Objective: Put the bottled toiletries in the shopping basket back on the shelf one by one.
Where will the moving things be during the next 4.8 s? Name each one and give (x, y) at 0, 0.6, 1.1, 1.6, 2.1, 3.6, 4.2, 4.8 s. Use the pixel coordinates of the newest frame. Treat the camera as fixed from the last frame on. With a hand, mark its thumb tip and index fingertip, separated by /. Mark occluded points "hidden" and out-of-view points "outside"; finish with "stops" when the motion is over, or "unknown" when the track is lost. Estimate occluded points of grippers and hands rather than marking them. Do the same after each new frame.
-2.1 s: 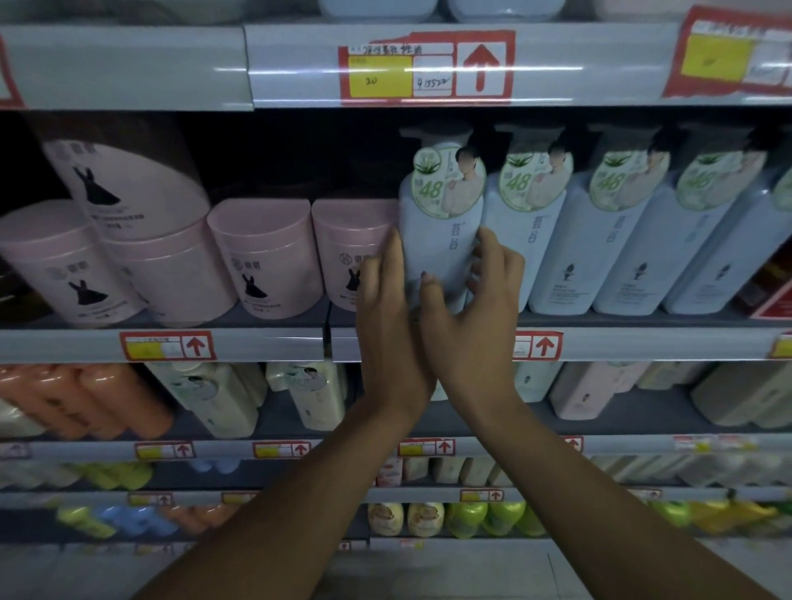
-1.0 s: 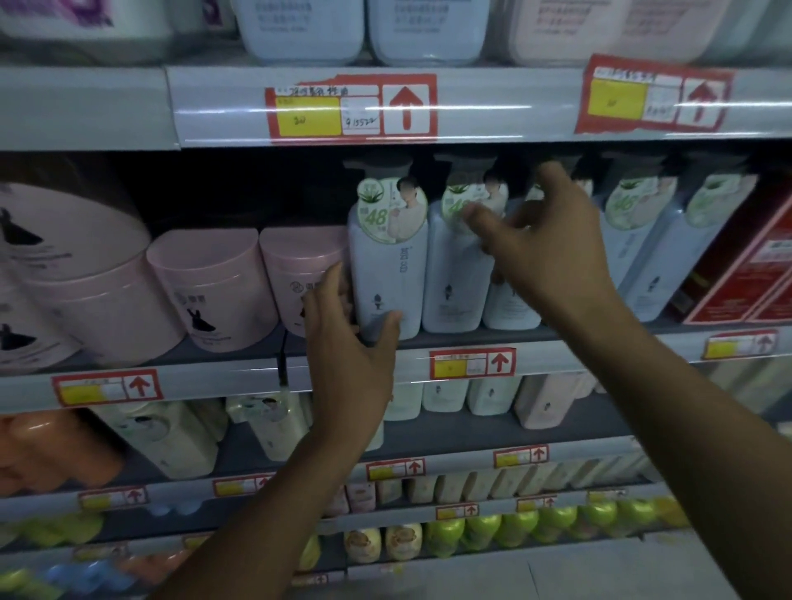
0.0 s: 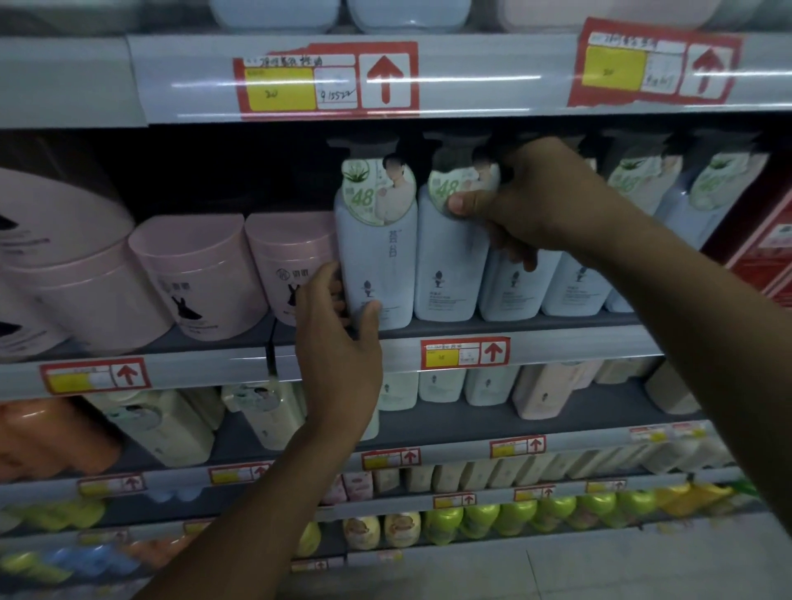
light blue pump bottle: (519, 275) (519, 275) (519, 275) (519, 275) (519, 275) (519, 275) (519, 275) (533, 234)
light blue pump bottle: (592, 266) (592, 266) (592, 266) (592, 266) (592, 266) (624, 229) (619, 229) (638, 223)
light blue pump bottle: (693, 216) (693, 216) (689, 223) (709, 234) (730, 226) stops
left hand: (373, 298)/(340, 262) (470, 306)/(429, 266) (615, 302)/(605, 261) (622, 288)/(605, 247) (582, 304)/(575, 266) (509, 316)/(499, 279) (531, 276)/(523, 235) (454, 219)/(423, 185)
right hand: (457, 198)/(475, 199) (698, 275)/(703, 271) (638, 254)/(698, 236) (658, 260)/(722, 249) (591, 269)/(649, 239) (596, 229)/(691, 198) (619, 175)/(678, 180) (529, 201)/(588, 184)

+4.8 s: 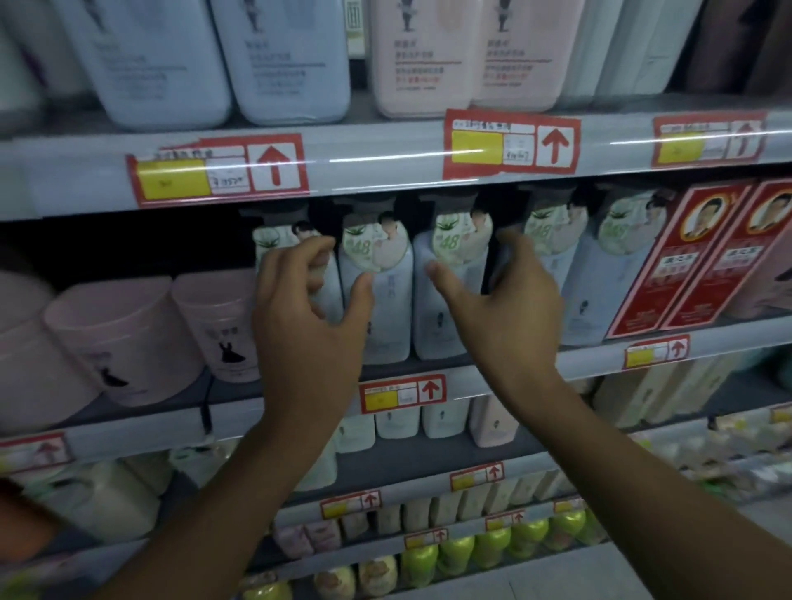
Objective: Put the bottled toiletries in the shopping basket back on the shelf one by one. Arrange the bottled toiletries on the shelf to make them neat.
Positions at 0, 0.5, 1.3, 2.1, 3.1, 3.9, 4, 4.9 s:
light blue pump bottle: (448, 278) (458, 268) (465, 267) (487, 272) stops
left hand: (365, 274)/(333, 244) (378, 320)/(345, 280) (398, 333)/(372, 300) (312, 346)/(285, 316) (316, 360)/(276, 319) outside outside outside
right hand: (433, 253)/(489, 232) (423, 269)/(482, 269) (441, 263)/(513, 228) (357, 290)/(401, 266) (372, 324)/(431, 278) outside outside outside

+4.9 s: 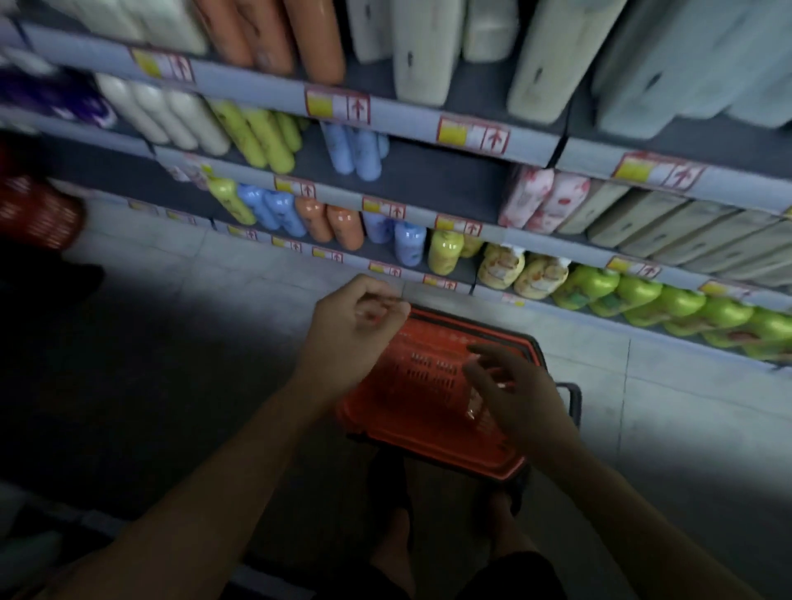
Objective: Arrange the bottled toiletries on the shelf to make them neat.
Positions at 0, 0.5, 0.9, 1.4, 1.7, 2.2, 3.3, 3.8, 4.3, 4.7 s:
cream pump bottle: hidden (496, 1) (496, 1) (496, 1) (496, 1) (503, 25) (500, 16) (505, 13) (499, 19) (486, 24)

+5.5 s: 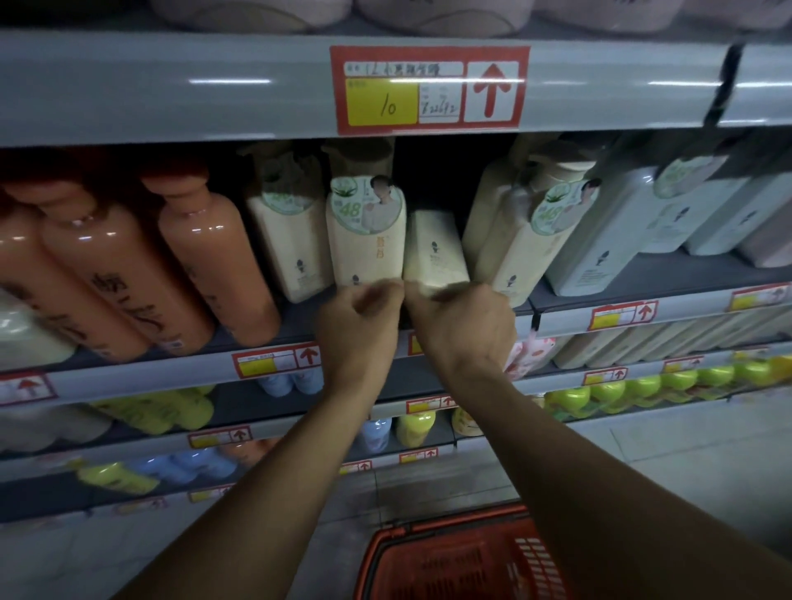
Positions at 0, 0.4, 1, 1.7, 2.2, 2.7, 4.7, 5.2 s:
cream pump bottle: (434, 251) (441, 286) (459, 220) (450, 239) (454, 233) (454, 250) stops
left hand: (395, 282)/(395, 287) (442, 311)/(429, 308) (427, 323)/(412, 263) (424, 326)/(418, 285) (403, 295)/(424, 310) (418, 296)/(422, 294) unknown
right hand: (402, 271)/(433, 311) (413, 341)/(454, 351) (409, 256)/(479, 247) (403, 268)/(488, 228) (415, 264)/(481, 241) (437, 272)/(490, 260) unknown

